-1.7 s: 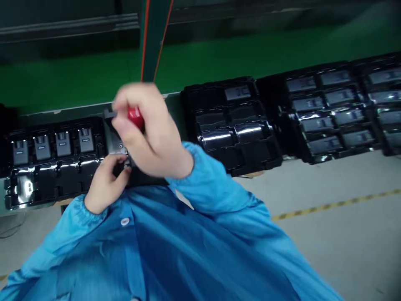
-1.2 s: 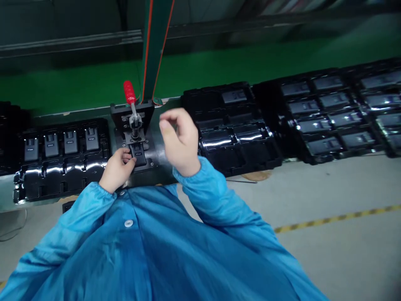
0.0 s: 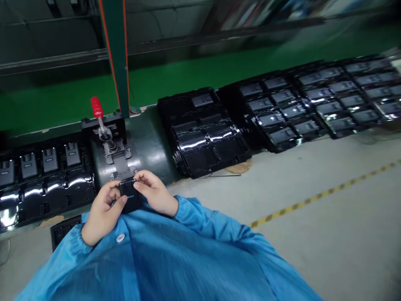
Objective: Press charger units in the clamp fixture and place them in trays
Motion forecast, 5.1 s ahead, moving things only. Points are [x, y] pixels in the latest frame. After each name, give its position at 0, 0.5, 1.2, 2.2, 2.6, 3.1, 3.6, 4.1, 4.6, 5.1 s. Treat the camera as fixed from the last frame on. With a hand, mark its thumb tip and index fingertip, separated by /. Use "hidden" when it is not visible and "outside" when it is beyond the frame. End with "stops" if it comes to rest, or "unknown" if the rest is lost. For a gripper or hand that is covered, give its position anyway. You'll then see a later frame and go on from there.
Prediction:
black charger unit: [130, 194] [160, 158] [183, 102] [178, 111] [178, 111] hidden hidden hidden hidden hidden
stack of black twelve-pocket trays: [65, 232] [65, 232] [65, 232] [65, 232] [65, 232] [65, 232] [65, 232] [65, 232] [65, 232] [34, 284]
left hand: [126, 194]/[121, 183] [142, 192]/[136, 173] [113, 203]/[112, 195] [96, 211]/[100, 213] [101, 217]/[104, 216] [107, 267]/[108, 265] unknown
right hand: [132, 183]/[135, 182] [167, 150]/[173, 149] [190, 101]/[195, 103] [129, 200]/[126, 201] [105, 225]/[105, 229] [85, 246]/[85, 249] outside [42, 272]/[48, 267] [78, 250]/[78, 244] [68, 224]/[69, 217]

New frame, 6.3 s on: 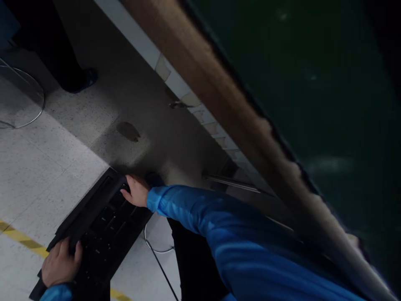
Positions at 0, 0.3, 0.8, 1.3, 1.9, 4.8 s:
stack of black twelve-pocket trays: [100, 236] [98, 234] [97, 237] [97, 236] [99, 229] [69, 237]
left hand: [77, 240]/[69, 237] [77, 240]/[70, 237] [76, 239]/[69, 238] [76, 238]/[66, 238] [78, 235]/[68, 233] [40, 232]/[47, 224]
right hand: [122, 191]/[124, 177] [121, 190]/[124, 177] [120, 190]/[124, 177] [119, 189]/[122, 176] [121, 188]/[124, 175] [102, 187]/[105, 189]

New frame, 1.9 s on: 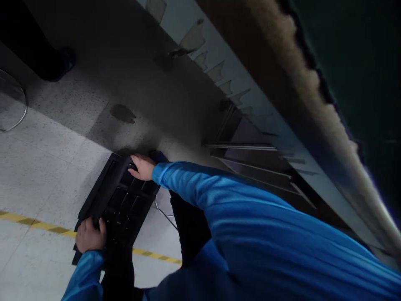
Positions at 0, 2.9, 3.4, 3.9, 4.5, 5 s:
stack of black twelve-pocket trays: [118, 209] [93, 221] [96, 213] [96, 212] [98, 231] [108, 190]
left hand: [100, 217]/[91, 218] [66, 221]/[71, 213] [75, 221]/[76, 220] [76, 220]/[75, 219] [72, 219]/[72, 215] [76, 156]/[56, 152]
right hand: [129, 170]/[130, 158] [111, 174]/[114, 176] unknown

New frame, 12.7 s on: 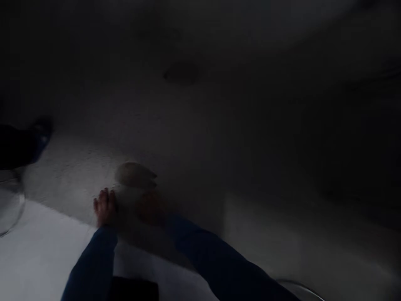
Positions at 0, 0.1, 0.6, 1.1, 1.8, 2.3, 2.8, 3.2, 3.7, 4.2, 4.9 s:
stack of black twelve-pocket trays: [135, 290] [135, 290] [135, 290] [135, 290] [135, 290] [135, 290] [135, 290] outside outside outside outside
left hand: [118, 203]/[112, 190] [116, 202]/[110, 191] [115, 203]/[110, 189] [116, 203]/[112, 190] [119, 205]/[111, 190] [115, 215]/[108, 196] [64, 282]/[68, 261] outside outside outside outside
right hand: [136, 213]/[137, 209] [135, 209]/[136, 206] [135, 208]/[136, 205] [134, 210]/[136, 206] [142, 218]/[142, 217] [138, 219]/[143, 216] [137, 219]/[145, 215] [138, 220]/[145, 213] [138, 221]/[146, 211] outside outside

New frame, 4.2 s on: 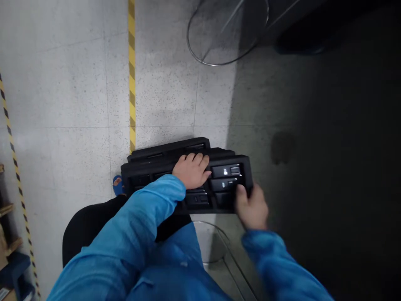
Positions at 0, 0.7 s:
stack of black twelve-pocket trays: [187, 184] [179, 189]
left hand: [210, 173]/[207, 157] [160, 170]/[162, 162]
right hand: [244, 187]/[248, 184] [234, 183]/[239, 187]

